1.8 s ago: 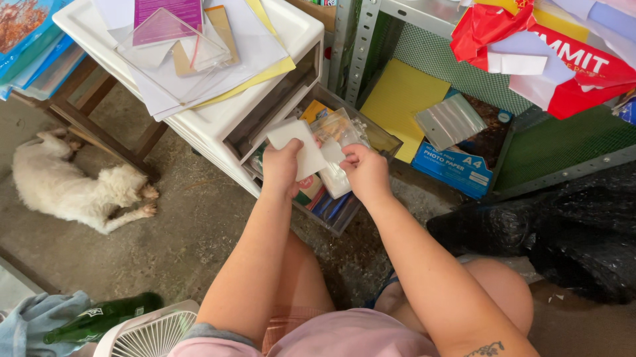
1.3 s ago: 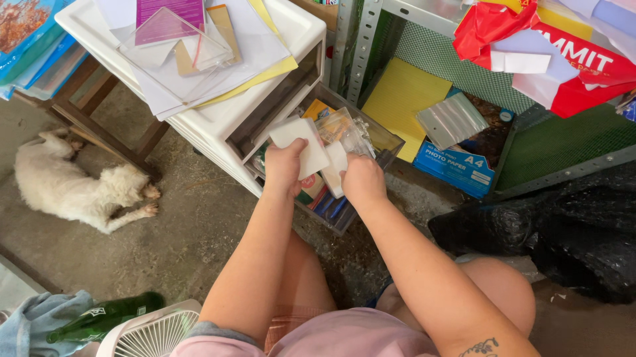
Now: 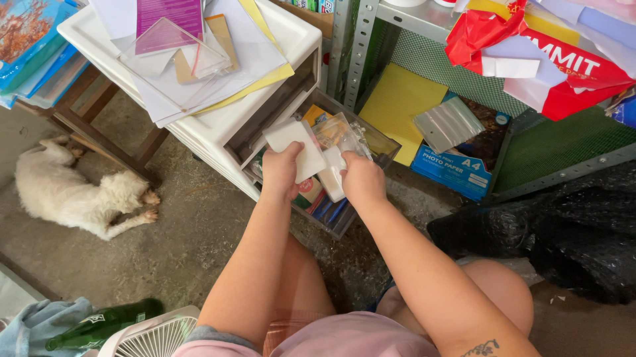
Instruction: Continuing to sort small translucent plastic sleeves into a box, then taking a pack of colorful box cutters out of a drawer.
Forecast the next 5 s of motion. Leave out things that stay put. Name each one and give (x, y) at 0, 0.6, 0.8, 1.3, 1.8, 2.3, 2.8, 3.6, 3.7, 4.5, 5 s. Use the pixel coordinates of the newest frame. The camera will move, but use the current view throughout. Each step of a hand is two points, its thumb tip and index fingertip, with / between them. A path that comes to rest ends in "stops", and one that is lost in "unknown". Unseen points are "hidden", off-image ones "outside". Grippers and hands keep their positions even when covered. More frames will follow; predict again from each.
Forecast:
stack of translucent plastic sleeves: (295, 149) (306, 146) (308, 148) (294, 151) (299, 152) (342, 149) (376, 151) (422, 151) (423, 151) (385, 158) (394, 155)
translucent plastic sleeve: hidden (324, 141) (335, 140) (336, 168) (334, 172) hidden hidden hidden hidden hidden hidden
translucent plastic sleeve: hidden hidden hidden hidden hidden hidden (351, 140) (335, 132) (331, 131) hidden hidden
left hand: (304, 142)/(294, 144) (327, 139)/(308, 143) (320, 137)/(304, 144) (311, 140)/(300, 142) (312, 146)/(300, 149) (333, 131)/(340, 135) (350, 132)/(347, 119) (329, 150)/(331, 144) (332, 154)/(336, 149) (369, 128)/(376, 112) (347, 147)/(347, 142)
right hand: (343, 173)/(344, 157) (337, 144)/(342, 132) (348, 140)/(353, 127) (344, 167)/(343, 157) (341, 168)/(346, 156) (348, 146)/(346, 138) (377, 150)/(375, 140) (423, 151)/(426, 143) (424, 151)/(427, 143) (388, 160)/(389, 147) (395, 156)/(397, 145)

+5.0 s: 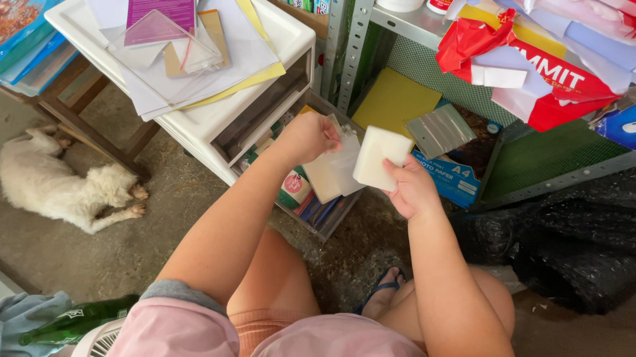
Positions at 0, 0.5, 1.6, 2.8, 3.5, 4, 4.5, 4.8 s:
stack of translucent plastic sleeves: (383, 159) (395, 155) (377, 158) (397, 155) (388, 159) (381, 160) (387, 153) (388, 155)
translucent plastic sleeve: (344, 164) (323, 135) hidden hidden hidden hidden hidden hidden
translucent plastic sleeve: hidden hidden hidden hidden hidden (355, 156) (329, 160) (323, 137)
left hand: (336, 148)/(335, 143) (315, 162)/(313, 155) (356, 129)/(364, 113) (310, 157)/(315, 155) (333, 145)/(338, 132) (356, 133)/(360, 124) (320, 148)/(321, 139) (309, 157)/(312, 150)
right hand: (383, 160)/(386, 149) (397, 157)/(403, 147) (380, 159)/(385, 148) (401, 156)/(407, 145) (393, 159)/(398, 148) (384, 158)/(388, 149) (392, 152)/(396, 142) (393, 153)/(398, 141)

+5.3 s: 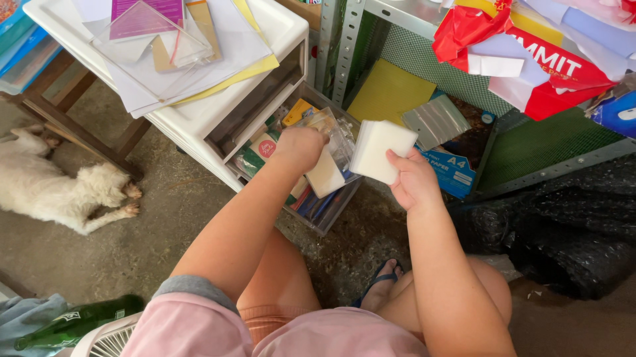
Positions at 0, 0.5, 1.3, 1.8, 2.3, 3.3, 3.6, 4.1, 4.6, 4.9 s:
stack of translucent plastic sleeves: (384, 152) (373, 154) (397, 150) (397, 151) (395, 152) (400, 152) (400, 151) (398, 152) (388, 147) (377, 137)
translucent plastic sleeve: hidden (350, 151) (326, 151) (316, 125) hidden hidden hidden hidden hidden hidden
translucent plastic sleeve: hidden hidden hidden hidden hidden (325, 159) (315, 129) hidden hidden hidden
left hand: (311, 149)/(319, 146) (346, 130)/(356, 121) (309, 151)/(316, 140) (313, 149)/(318, 143) (321, 146)/(328, 137) (316, 145)/(314, 142) (305, 150)/(307, 149) (330, 176)/(334, 157) (356, 125)/(355, 109) (380, 137)/(368, 131)
right hand: (388, 149)/(393, 139) (376, 152)/(380, 142) (401, 149)/(407, 138) (401, 150)/(408, 139) (399, 151)/(405, 142) (403, 151)/(409, 140) (404, 150)/(410, 139) (402, 150)/(409, 139) (389, 145)/(396, 133) (378, 135)/(381, 121)

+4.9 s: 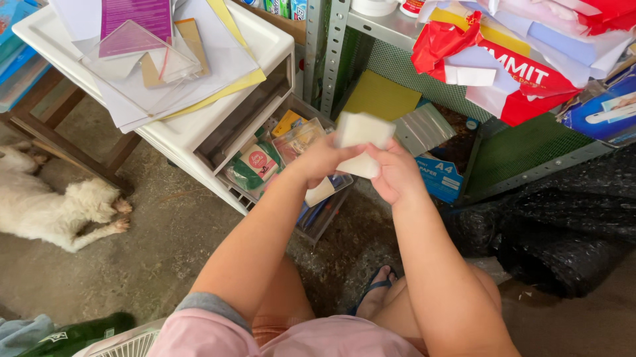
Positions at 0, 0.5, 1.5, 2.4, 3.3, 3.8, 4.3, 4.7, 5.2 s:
stack of translucent plastic sleeves: (364, 145) (311, 146) (267, 146) (286, 143) (270, 150) (277, 150) (294, 139) (270, 137) (272, 142)
translucent plastic sleeve: hidden hidden hidden (309, 140) (310, 176) hidden hidden hidden hidden
translucent plastic sleeve: hidden hidden hidden hidden hidden hidden (323, 138) (317, 168) (309, 175)
left hand: (366, 144)/(356, 139) (310, 150)/(312, 140) (269, 148)/(265, 144) (294, 144)/(284, 140) (269, 145)/(270, 148) (277, 150)/(274, 152) (300, 136)/(293, 135) (272, 137)/(272, 135) (275, 140)/(274, 138)
right hand: (365, 143)/(368, 129) (324, 145)/(332, 133) (320, 171)/(320, 164) (314, 143)/(322, 135) (323, 171)/(320, 164) (313, 158)/(316, 149) (331, 141)/(339, 129) (327, 170)/(331, 152) (316, 181)/(323, 158)

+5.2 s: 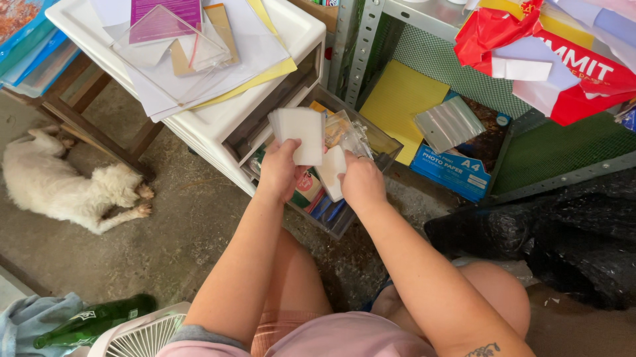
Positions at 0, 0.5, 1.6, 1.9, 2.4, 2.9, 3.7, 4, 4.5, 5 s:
stack of translucent plastic sleeves: (299, 136) (313, 131) (306, 126) (309, 129) (310, 131) (322, 131) (310, 129) (309, 130) (317, 128) (311, 132)
translucent plastic sleeve: hidden hidden (357, 144) (337, 166) (331, 172) hidden hidden hidden hidden hidden
translucent plastic sleeve: hidden hidden hidden hidden hidden (343, 136) (338, 166) (332, 171) hidden hidden
left hand: (303, 134)/(300, 131) (313, 131)/(308, 129) (308, 127)/(308, 124) (310, 127)/(309, 125) (307, 131)/(306, 131) (331, 134)/(321, 130) (310, 128)/(308, 127) (309, 128)/(310, 127) (320, 127)/(313, 124) (319, 133)/(310, 131)
right hand: (340, 177)/(348, 153) (344, 164)/(352, 148) (367, 148)/(375, 131) (344, 168)/(345, 153) (342, 176)/(347, 166) (357, 137)/(363, 131) (345, 168)/(346, 151) (340, 174)/(348, 162) (351, 130)/(356, 125) (373, 133)/(377, 124)

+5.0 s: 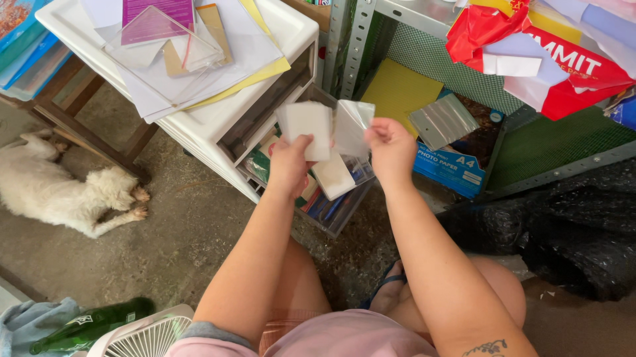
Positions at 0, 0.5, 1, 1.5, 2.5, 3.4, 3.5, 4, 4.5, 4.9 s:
translucent plastic sleeve: (353, 128) (329, 168) hidden hidden hidden hidden hidden hidden hidden hidden
translucent plastic sleeve: hidden hidden hidden (351, 126) (331, 172) hidden hidden hidden hidden hidden
translucent plastic sleeve: hidden hidden hidden hidden hidden hidden hidden hidden (342, 139) (350, 151)
left hand: (313, 132)/(304, 130) (303, 131)/(298, 128) (309, 129)/(301, 126) (311, 130)/(303, 133) (296, 131)/(293, 131) (300, 129)/(300, 126) (297, 132)/(297, 130) (305, 133)/(300, 135) (331, 139)/(317, 133) (305, 126)/(300, 126)
right hand: (367, 131)/(371, 122) (339, 166)/(340, 154) (338, 148)/(346, 140) (363, 134)/(370, 115) (339, 154)/(344, 141) (347, 164)/(347, 149) (345, 167)/(344, 154) (337, 170)/(344, 166) (339, 143)/(344, 135) (360, 154)/(364, 138)

